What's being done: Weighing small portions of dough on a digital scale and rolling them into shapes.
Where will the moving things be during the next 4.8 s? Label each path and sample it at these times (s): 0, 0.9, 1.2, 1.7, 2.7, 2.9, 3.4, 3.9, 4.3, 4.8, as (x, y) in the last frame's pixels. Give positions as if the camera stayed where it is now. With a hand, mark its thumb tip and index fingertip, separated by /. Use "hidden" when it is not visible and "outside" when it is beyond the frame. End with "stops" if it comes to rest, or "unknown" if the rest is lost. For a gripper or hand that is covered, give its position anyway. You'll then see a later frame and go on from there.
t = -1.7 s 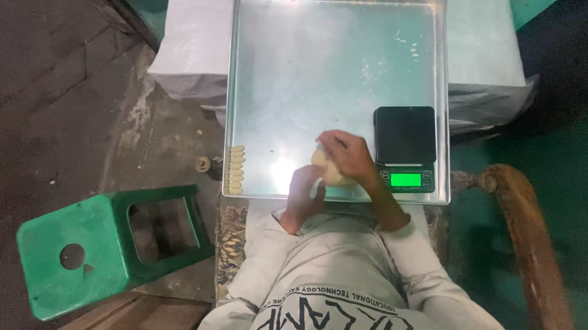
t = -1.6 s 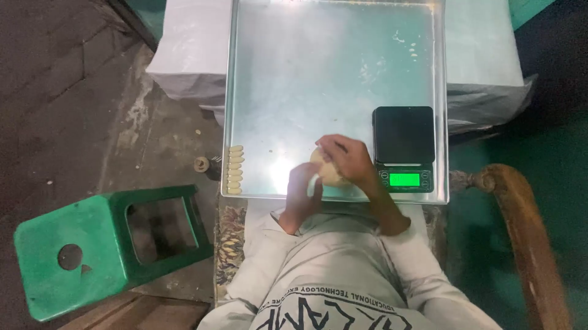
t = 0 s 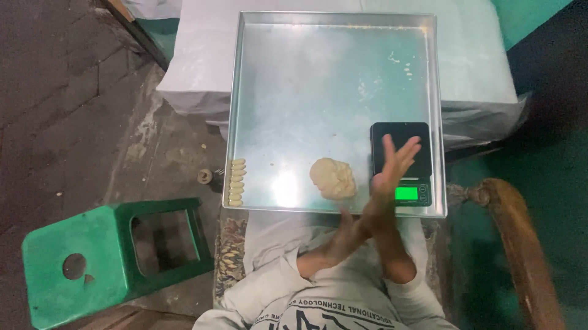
left hand: (338, 189)/(371, 180) (338, 219)/(363, 211) (341, 214)/(382, 174) (366, 169)/(397, 160) (308, 202)/(348, 198) (321, 199)/(350, 189) (350, 222)/(387, 187) (372, 175)/(405, 181) (367, 181)/(427, 181) (342, 204)/(373, 182)
right hand: (374, 181)/(383, 140) (344, 213)/(370, 152) (360, 197)/(390, 161) (361, 191)/(363, 146) (379, 193)/(380, 147) (367, 192)/(379, 151) (411, 175)/(416, 128) (406, 173)/(412, 131) (403, 172)/(442, 145) (400, 173)/(407, 132)

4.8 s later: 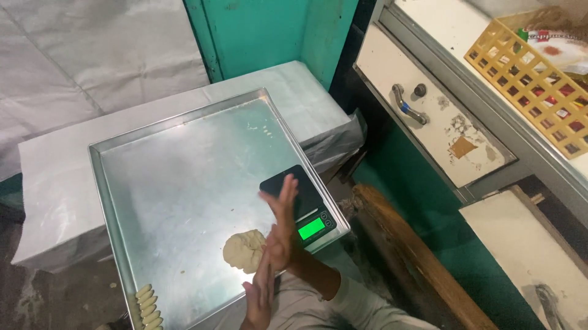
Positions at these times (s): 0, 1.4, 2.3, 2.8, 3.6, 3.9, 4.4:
left hand: (245, 282)/(269, 242) (273, 203)/(290, 182) (248, 303)/(275, 243) (254, 252)/(269, 227) (136, 287)/(140, 280) (138, 286)/(142, 283) (143, 286)/(147, 278)
right hand: (269, 233)/(259, 197) (277, 232)/(262, 192) (271, 236)/(282, 192) (266, 235)/(257, 199) (260, 239)/(245, 220) (262, 245)/(247, 222) (250, 241)/(248, 228)

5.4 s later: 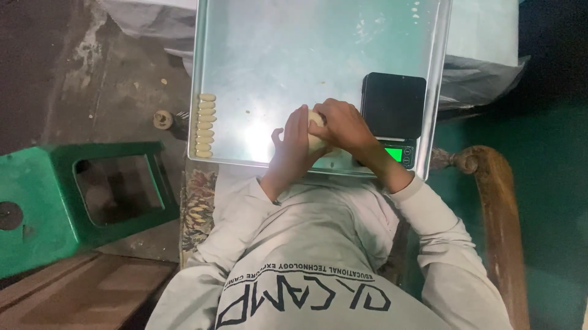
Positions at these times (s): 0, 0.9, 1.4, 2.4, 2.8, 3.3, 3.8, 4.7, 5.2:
right hand: (305, 122)/(316, 122) (322, 130)/(321, 125) (396, 108)/(399, 99) (315, 128)/(320, 128) (323, 130)/(322, 132) (321, 133)/(324, 137) (382, 115)/(382, 113) (402, 106)/(403, 104) (314, 132)/(316, 128)

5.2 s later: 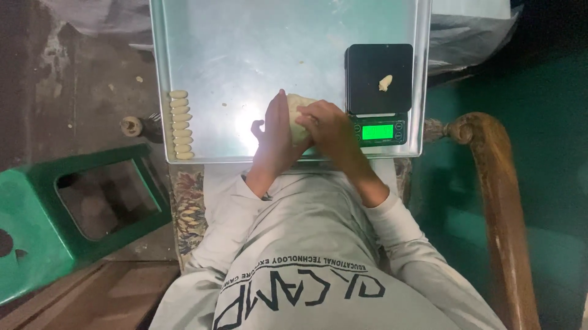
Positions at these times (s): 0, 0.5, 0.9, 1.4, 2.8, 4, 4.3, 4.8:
small irregular dough piece: (385, 82) (385, 82) (385, 82) (382, 84) (305, 126) (300, 135) stops
left hand: (316, 140)/(282, 94) (306, 145)/(282, 95) (311, 141)/(282, 94) (317, 139)/(282, 93) (308, 136)/(312, 122) (306, 139)/(305, 133) (306, 139)/(305, 114) (301, 139)/(305, 125)
right hand: (297, 118)/(299, 114) (300, 119)/(303, 119) (306, 114)/(308, 115) (379, 83)/(384, 82) (304, 131)/(295, 131) (301, 130)/(292, 144) (306, 129)/(295, 126) (299, 136)/(299, 137)

